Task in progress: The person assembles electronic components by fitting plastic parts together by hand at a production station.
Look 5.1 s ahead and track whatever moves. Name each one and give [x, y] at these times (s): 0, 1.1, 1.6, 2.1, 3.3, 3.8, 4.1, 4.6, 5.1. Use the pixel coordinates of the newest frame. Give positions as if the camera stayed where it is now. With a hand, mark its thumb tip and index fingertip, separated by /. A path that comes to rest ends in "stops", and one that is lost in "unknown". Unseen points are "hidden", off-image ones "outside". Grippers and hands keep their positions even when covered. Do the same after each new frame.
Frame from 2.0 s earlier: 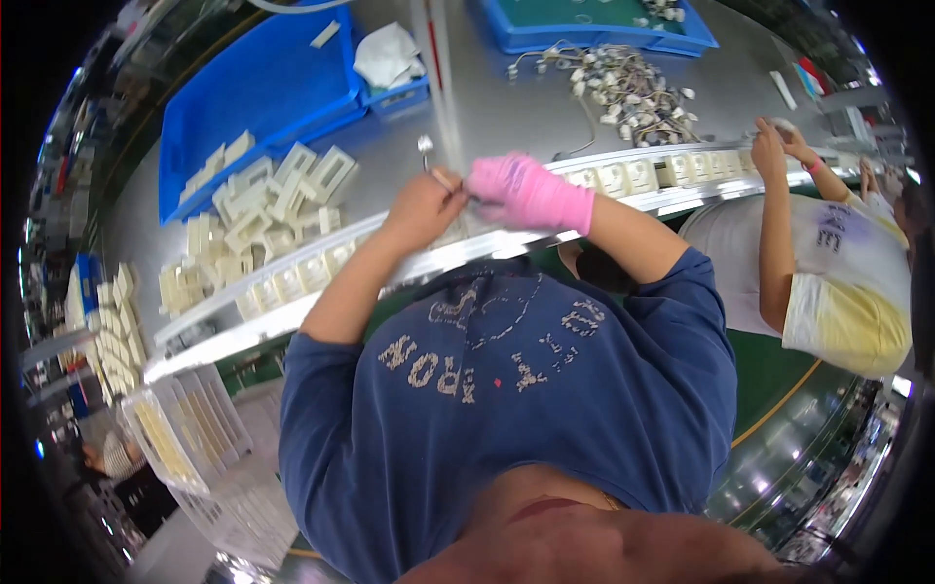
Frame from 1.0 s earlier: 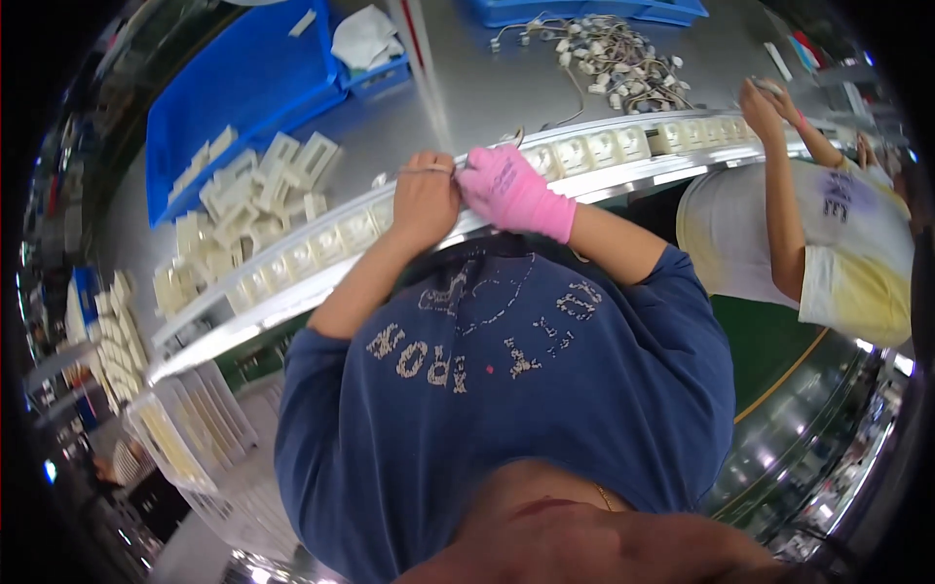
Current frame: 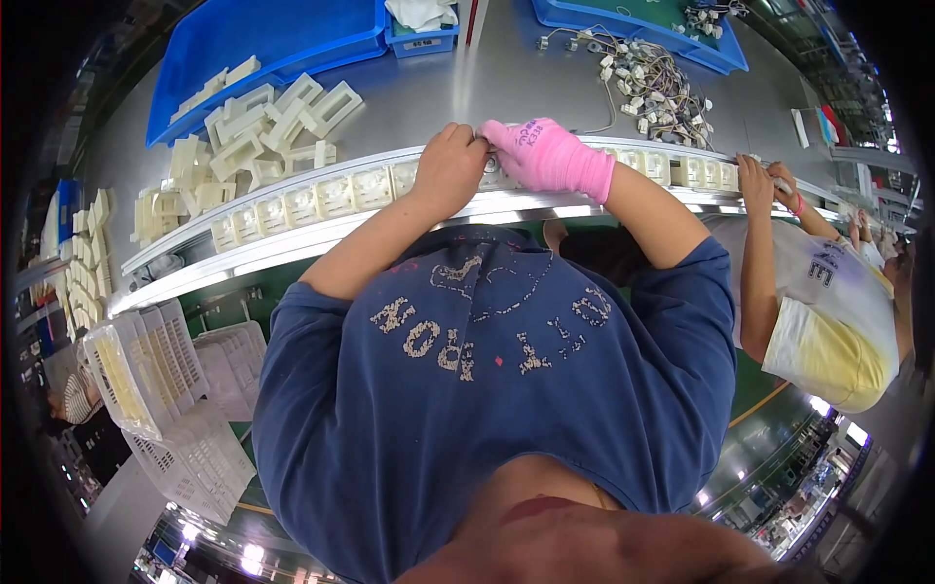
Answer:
small motor with wire and white plug: [484, 149] [490, 159] [507, 155] [512, 138] stops
small motor with wire and white plug: hidden hidden [607, 77] [581, 18] [455, 122] [446, 162] [447, 163] [447, 152] [451, 155]
left hand: [482, 158]/[482, 152] [483, 159]/[484, 152] [477, 160]/[476, 151] [453, 120]/[460, 89] [443, 111]/[436, 121] [442, 170]/[439, 164] [439, 172]/[440, 157] [445, 169]/[444, 157] [443, 166]/[445, 157]
right hand: [506, 160]/[501, 145] [512, 156]/[510, 146] [591, 99]/[593, 95] [570, 41]/[563, 31] [453, 136]/[457, 112] [466, 178]/[464, 166] [455, 185]/[457, 171] [464, 177]/[452, 156] [463, 164]/[458, 145]

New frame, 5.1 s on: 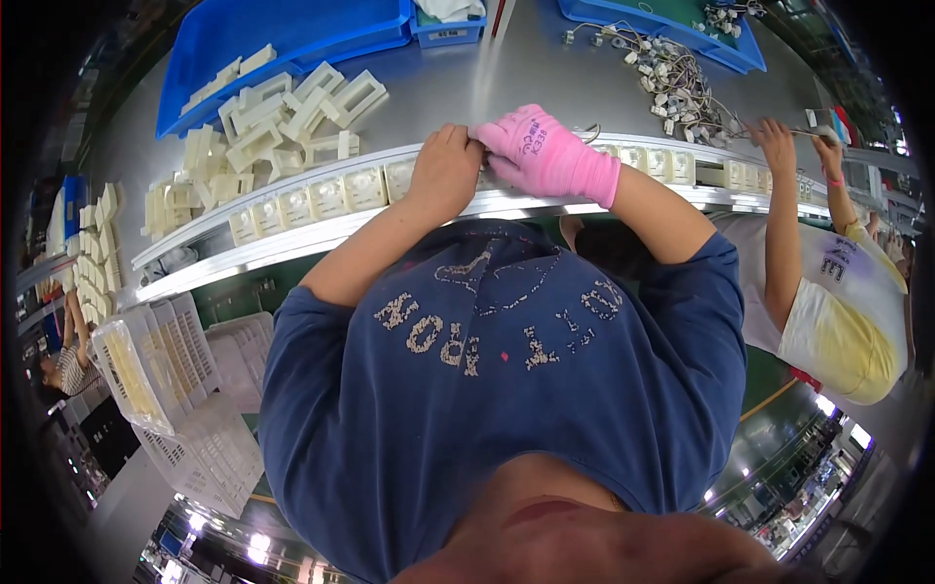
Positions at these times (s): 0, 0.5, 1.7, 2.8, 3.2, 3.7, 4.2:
small motor with wire and white plug: [482, 149] [488, 156] [497, 157] [459, 166] hidden hidden hidden
small motor with wire and white plug: hidden hidden hidden [713, 29] [483, 94] [464, 151] [441, 162]
left hand: [473, 160]/[475, 151] [481, 154]/[476, 150] [482, 162]/[482, 151] [466, 156]/[463, 152] [479, 92]/[491, 113] [445, 141]/[435, 147] [431, 169]/[428, 160]
right hand: [495, 159]/[490, 140] [510, 154]/[506, 137] [507, 153]/[511, 140] [705, 26]/[709, 22] [493, 96]/[488, 32] [455, 165]/[456, 136] [448, 184]/[450, 149]

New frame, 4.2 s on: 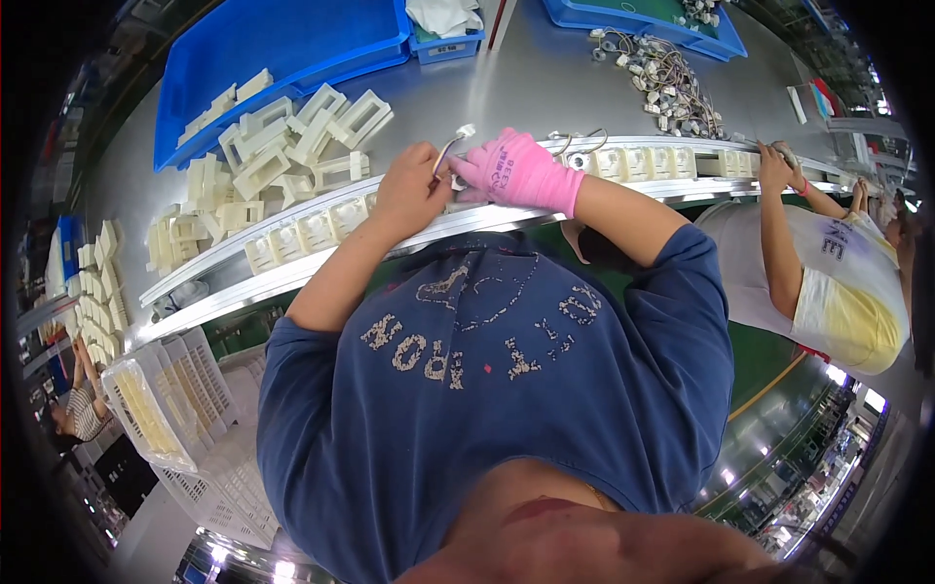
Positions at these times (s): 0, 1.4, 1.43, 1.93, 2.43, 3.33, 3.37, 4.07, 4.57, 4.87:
small motor with wire and white plug: [449, 175] [431, 184] [433, 183] [432, 185] [433, 189] [646, 147] [646, 147] [646, 147] hidden hidden
small motor with wire and white plug: hidden hidden hidden hidden hidden [668, 82] [666, 80] [719, 31] [507, 49] [486, 108]
left hand: [448, 182]/[443, 174] [461, 173]/[456, 166] [461, 173]/[456, 166] [459, 173]/[456, 164] [456, 177]/[457, 169] [262, 216]/[249, 226] [265, 214]/[254, 225] [337, 142]/[326, 138] [516, 110]/[517, 123] [477, 86]/[503, 103]
right hand: [465, 196]/[463, 162] [487, 174]/[484, 157] [486, 170]/[485, 154] [477, 180]/[475, 163] [487, 176]/[484, 161] [651, 87]/[664, 79] [648, 86]/[660, 79] [714, 19]/[706, 19] [534, 1]/[508, 11] [512, 94]/[516, 79]

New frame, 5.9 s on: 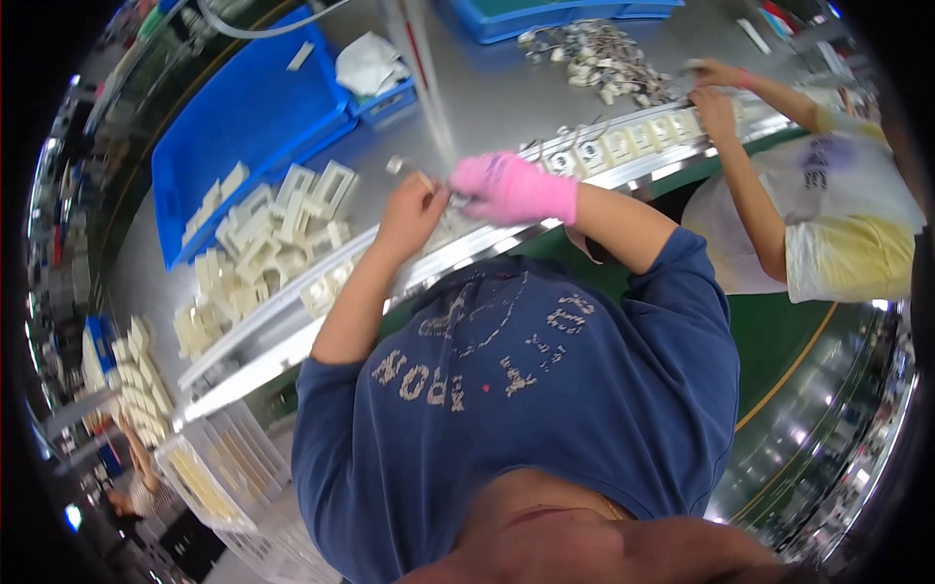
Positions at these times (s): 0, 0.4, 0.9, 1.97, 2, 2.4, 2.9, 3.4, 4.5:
small motor with wire and white plug: [453, 193] [443, 201] [436, 202] [450, 197] [450, 198] [449, 209] [465, 205] [461, 210] [458, 214]
left hand: [444, 192]/[438, 194] [445, 214]/[440, 204] [441, 210]/[437, 200] [448, 203]/[441, 201] [448, 203]/[441, 201] [452, 209]/[443, 206] [459, 211]/[454, 200] [453, 215]/[451, 201] [435, 210]/[437, 192]
right hand: [463, 202]/[464, 181] [465, 226]/[465, 209] [451, 212]/[440, 195] [465, 199]/[463, 182] [465, 202]/[462, 184] [467, 201]/[463, 199] [478, 194]/[475, 184] [532, 84]/[528, 67] outside

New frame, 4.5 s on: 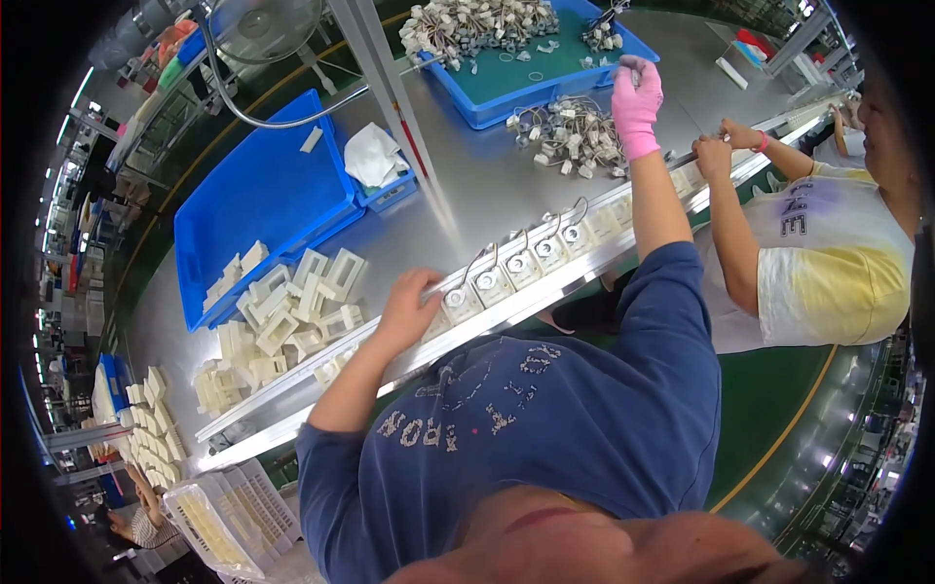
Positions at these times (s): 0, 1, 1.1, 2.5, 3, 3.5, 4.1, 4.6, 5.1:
small motor with wire and white plug: [634, 72] [393, 284] [402, 280] [421, 307] [416, 306] [423, 308] [413, 307] [417, 304] [437, 310]
left hand: [435, 295]/[437, 278] [405, 256]/[424, 281] [398, 250]/[428, 258] [420, 310]/[418, 301] [421, 314]/[418, 299] [418, 307]/[413, 303] [417, 308]/[413, 303] [423, 304]/[417, 300] [430, 312]/[425, 304]
right hand: [620, 69]/[619, 63] [447, 158]/[436, 144] [440, 197]/[436, 166] [434, 322]/[435, 309] [435, 324]/[435, 318] [440, 304]/[431, 294] [431, 306]/[423, 292] [437, 301]/[429, 301] [451, 303]/[447, 293]

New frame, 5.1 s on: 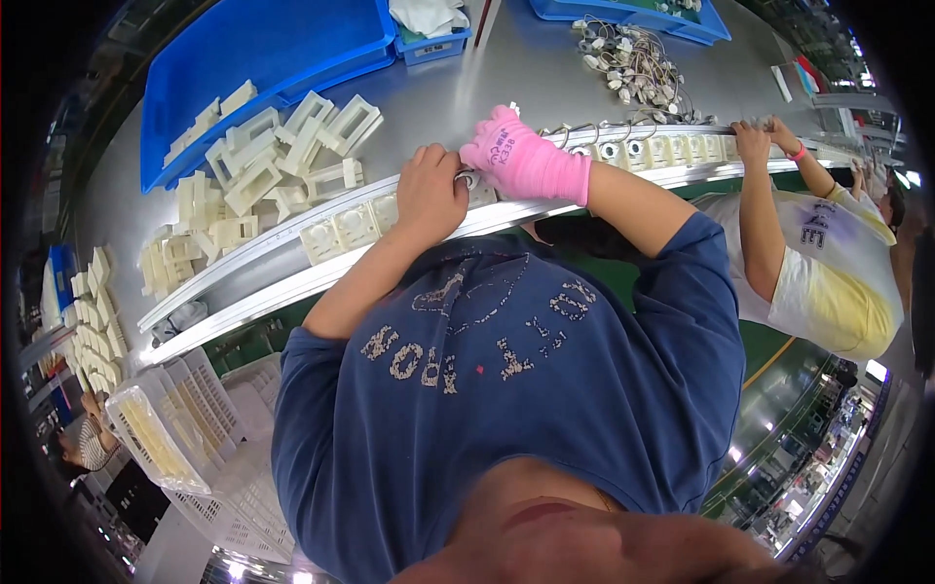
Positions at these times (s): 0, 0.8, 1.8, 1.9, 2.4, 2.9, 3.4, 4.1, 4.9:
small motor with wire and white plug: hidden [643, 81] [581, 27] [503, 61] [395, 133] [425, 140] [415, 182] [422, 184] [427, 184]
left hand: [459, 179]/[455, 169] [448, 184]/[445, 174] [438, 117]/[438, 74] [455, 91]/[455, 45] [392, 102]/[428, 109] [400, 124]/[414, 142] [415, 186]/[407, 184] [417, 189]/[414, 177] [415, 185]/[414, 177]
right hand: [486, 175]/[484, 162] [636, 84]/[641, 78] [581, 13]/[566, 15] [508, 42]/[494, 58] [447, 110]/[451, 84] [426, 157]/[425, 134] [433, 199]/[439, 179] [430, 203]/[435, 192] [442, 186]/[433, 173]

